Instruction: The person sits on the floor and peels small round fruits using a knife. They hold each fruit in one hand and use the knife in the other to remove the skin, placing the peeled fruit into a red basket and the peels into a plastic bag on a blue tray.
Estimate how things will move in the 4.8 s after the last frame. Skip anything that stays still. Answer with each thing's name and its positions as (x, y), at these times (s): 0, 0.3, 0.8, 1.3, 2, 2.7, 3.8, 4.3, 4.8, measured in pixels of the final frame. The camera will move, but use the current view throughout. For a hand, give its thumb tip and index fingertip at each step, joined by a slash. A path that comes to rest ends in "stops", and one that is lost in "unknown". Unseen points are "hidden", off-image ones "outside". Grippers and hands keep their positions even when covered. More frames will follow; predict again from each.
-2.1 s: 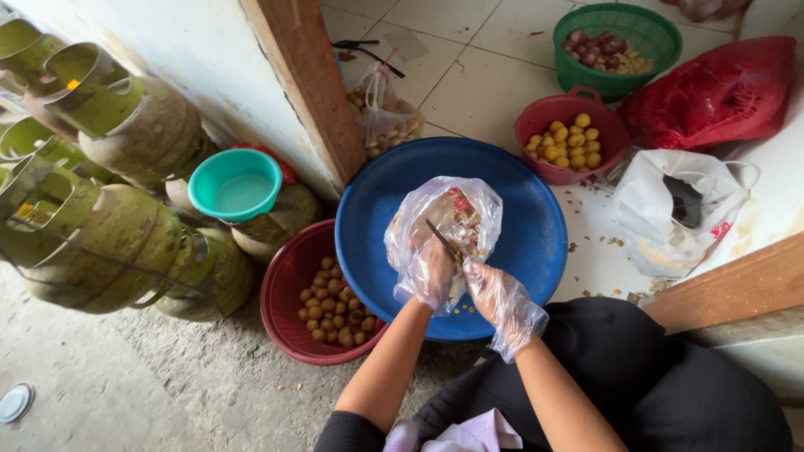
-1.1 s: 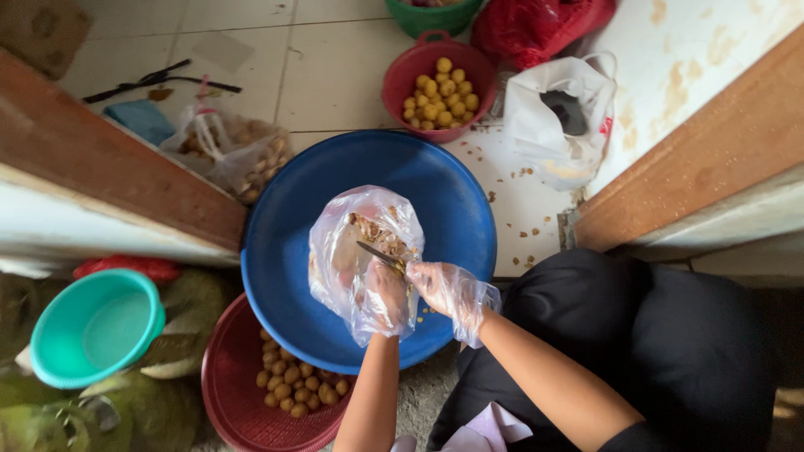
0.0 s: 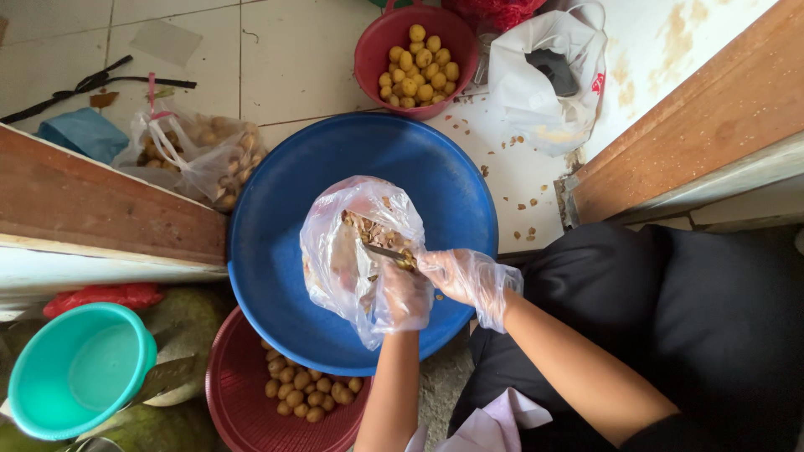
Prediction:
small dark-bladed knife: (393, 255) (392, 257) (404, 241) (391, 252) (386, 237) (360, 271) (341, 275) (348, 258) (363, 251)
small round yellow-brown fruit: (407, 260) (404, 253) (417, 251) (407, 258) (399, 256) (376, 267) (357, 271) (353, 266) (370, 263)
left hand: (387, 254)/(402, 247) (392, 249)/(402, 244) (402, 255)/(414, 247) (384, 252)/(400, 244) (392, 248)/(400, 244) (346, 263)/(363, 254) (337, 270)/(323, 258) (322, 270)/(338, 253) (349, 270)/(355, 256)
right hand: (423, 265)/(423, 266) (426, 268)/(423, 264) (430, 256)/(428, 254) (419, 266)/(419, 262) (415, 256)/(414, 248) (399, 285)/(396, 281) (386, 289)/(382, 275) (394, 277)/(390, 262) (396, 268)/(396, 277)

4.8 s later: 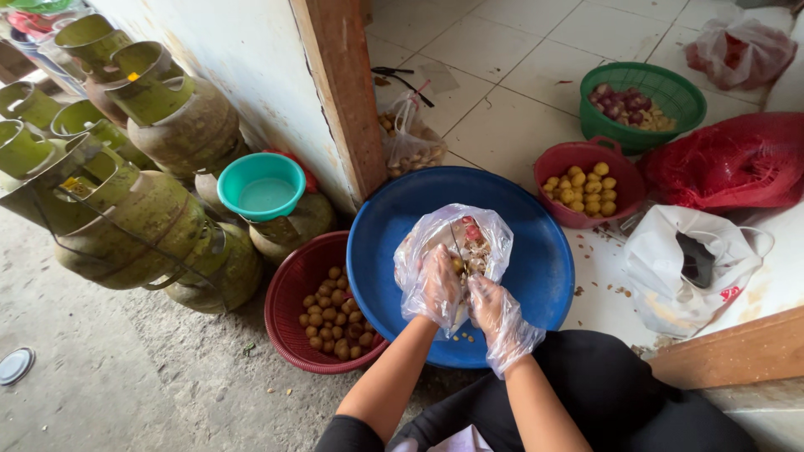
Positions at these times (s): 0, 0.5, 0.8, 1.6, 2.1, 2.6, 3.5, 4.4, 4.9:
small dark-bladed knife: (460, 254) (474, 255) (465, 257) (448, 270) (466, 258) (444, 267) (449, 264) (464, 246) (481, 239)
small round yellow-brown fruit: (457, 265) (460, 271) (464, 272) (458, 273) (468, 277) (456, 272) (457, 270) (467, 271) (399, 280)
left hand: (443, 255)/(451, 254) (449, 257)/(461, 263) (453, 265)/(466, 271) (466, 280)/(465, 278) (458, 266)/(475, 279) (460, 263)/(469, 266) (430, 259)/(456, 262) (465, 268)/(456, 261) (387, 267)/(405, 276)
right hand: (470, 282)/(464, 289) (484, 280)/(478, 291) (482, 286)/(475, 291) (469, 293)/(465, 281) (480, 285)/(481, 282) (468, 289)/(467, 290) (468, 294)/(471, 291) (473, 273)/(474, 266) (505, 255)/(510, 265)

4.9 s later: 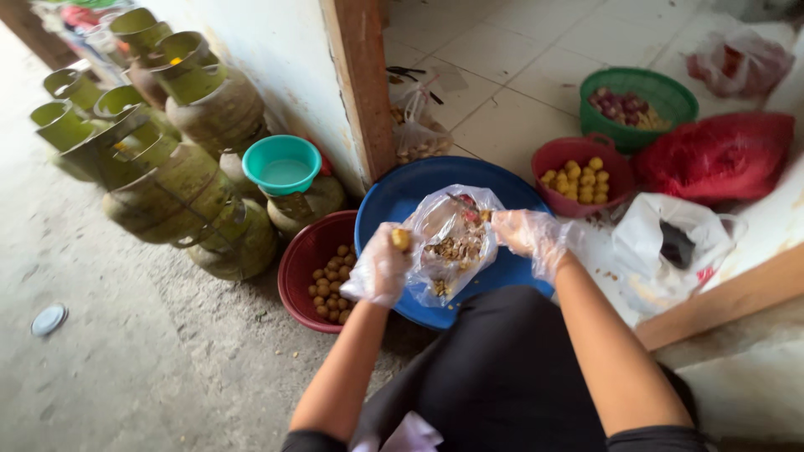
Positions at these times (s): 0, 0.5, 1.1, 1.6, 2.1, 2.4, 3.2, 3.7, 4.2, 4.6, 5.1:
small dark-bladed knife: (474, 211) (460, 220) (453, 210) (436, 211) (425, 210) (444, 195) (423, 209) (424, 213) (434, 208) (429, 209) (432, 185)
small round yellow-brown fruit: (400, 239) (407, 219) (427, 221) (444, 223) (441, 224) (447, 220) (435, 213) (435, 211) (443, 219) (438, 214) (444, 200)
left hand: (389, 227)/(405, 235) (389, 207)/(408, 213) (413, 205)/(426, 209) (422, 204)/(445, 212) (427, 213)/(440, 219) (430, 204)/(449, 220) (429, 206)/(441, 203) (429, 202)/(441, 200) (430, 205)/(450, 209) (425, 202)/(442, 203) (433, 189)/(451, 192)
right hand: (494, 224)/(498, 235) (478, 242)/(474, 232) (470, 218)/(467, 237) (463, 235)/(466, 232) (450, 235)/(453, 240) (461, 218)/(461, 218) (449, 235)/(447, 225) (451, 239)/(449, 230) (458, 231)/(454, 217) (452, 232)/(450, 228) (457, 207)/(455, 204)

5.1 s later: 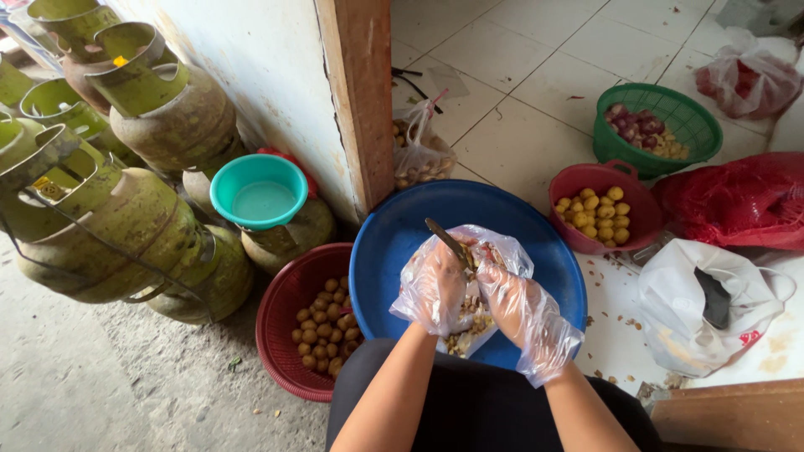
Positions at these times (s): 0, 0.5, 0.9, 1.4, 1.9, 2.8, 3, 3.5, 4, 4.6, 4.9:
small dark-bladed knife: (452, 245) (469, 232) (451, 249) (476, 245) (446, 261) (460, 249) (454, 258) (467, 249) (451, 259) (449, 256) (476, 239)
small round yellow-brown fruit: (462, 256) (455, 248) (456, 254) (459, 263) (453, 263) (462, 268) (460, 264) (469, 275) (459, 265) (459, 265) (477, 278)
left hand: (449, 242)/(470, 245) (444, 231)/(466, 239) (461, 255)/(468, 245) (449, 254)/(470, 259) (464, 265)/(461, 267) (445, 251)/(470, 265) (445, 247)/(463, 264) (466, 263)/(469, 257) (442, 249)/(462, 260) (457, 262)/(461, 250) (460, 257)/(474, 269)
right hand: (484, 276)/(480, 268) (492, 263)/(487, 265) (478, 288)/(478, 286) (494, 281)/(490, 293) (474, 299)/(472, 288) (485, 285)/(482, 273) (481, 298)/(478, 291) (491, 285)/(485, 275) (480, 296)/(478, 290) (479, 292)/(476, 282) (493, 273)/(487, 270)

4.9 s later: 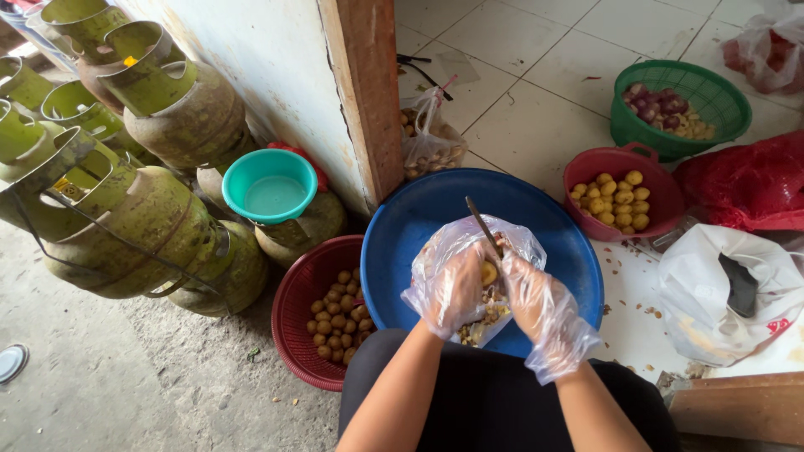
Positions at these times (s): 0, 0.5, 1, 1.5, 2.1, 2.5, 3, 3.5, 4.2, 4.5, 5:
small dark-bladed knife: (486, 232) (473, 244) (458, 254) (468, 250) (493, 238) (483, 246) (474, 248) (469, 251) (462, 255) (461, 251) (484, 236)
small round yellow-brown fruit: (487, 271) (477, 260) (469, 254) (478, 257) (495, 269) (477, 257) (474, 256) (474, 258) (471, 256) (472, 257) (490, 269)
left hand: (470, 251)/(484, 262) (470, 246)/(485, 258) (459, 255)/(471, 255) (466, 263)/(475, 256) (481, 246)/(498, 262) (456, 241)/(483, 250) (453, 241)/(481, 252) (459, 248)/(481, 257) (460, 248)/(475, 256) (459, 246)/(477, 259) (475, 250)/(490, 265)
right hand: (503, 266)/(498, 263) (495, 279)/(493, 262) (490, 288)/(485, 271) (495, 281)/(493, 264) (509, 272)/(506, 265) (505, 282)/(504, 274) (499, 283)/(501, 277) (497, 285)/(496, 271) (493, 291)/(489, 282) (491, 286)/(490, 280) (504, 271)/(504, 265)

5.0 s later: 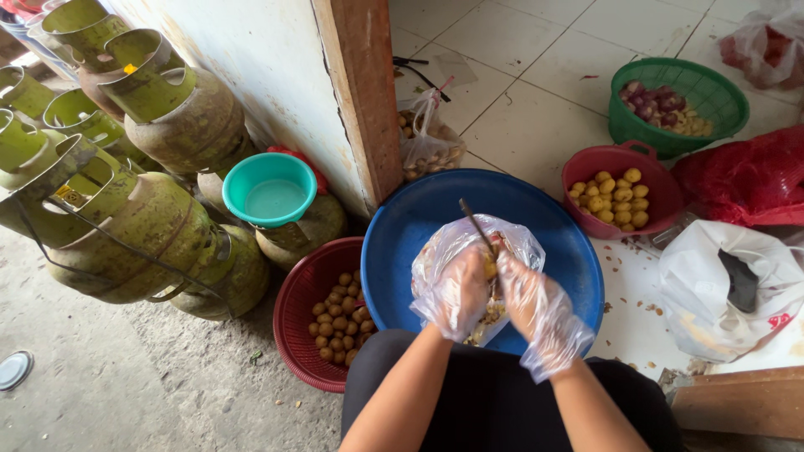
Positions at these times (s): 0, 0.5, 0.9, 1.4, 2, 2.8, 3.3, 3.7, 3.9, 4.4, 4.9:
small dark-bladed knife: (481, 234) (457, 249) (452, 257) (473, 236) (458, 249) (462, 249) (470, 247) (489, 229) (489, 231) (459, 248) (457, 249)
small round yellow-brown fruit: (489, 266) (469, 252) (465, 254) (481, 268) (472, 257) (472, 250) (477, 254) (492, 260) (487, 258) (472, 252) (470, 253)
left hand: (472, 248)/(489, 263) (468, 253)/(475, 250) (471, 274)/(466, 251) (470, 248)/(487, 263) (458, 237)/(476, 249) (469, 241)/(470, 243) (457, 246)/(475, 246) (487, 253)/(488, 246) (473, 242)/(490, 254) (472, 246)/(478, 251) (475, 262)/(474, 259)
right hand: (502, 268)/(501, 262) (487, 286)/(487, 279) (483, 291)/(484, 277) (494, 270)/(492, 269) (491, 279)/(489, 273) (490, 288)/(490, 279) (494, 286)/(496, 285) (507, 270)/(506, 275) (508, 274)/(504, 276) (494, 285)/(490, 268) (489, 286)/(484, 271)

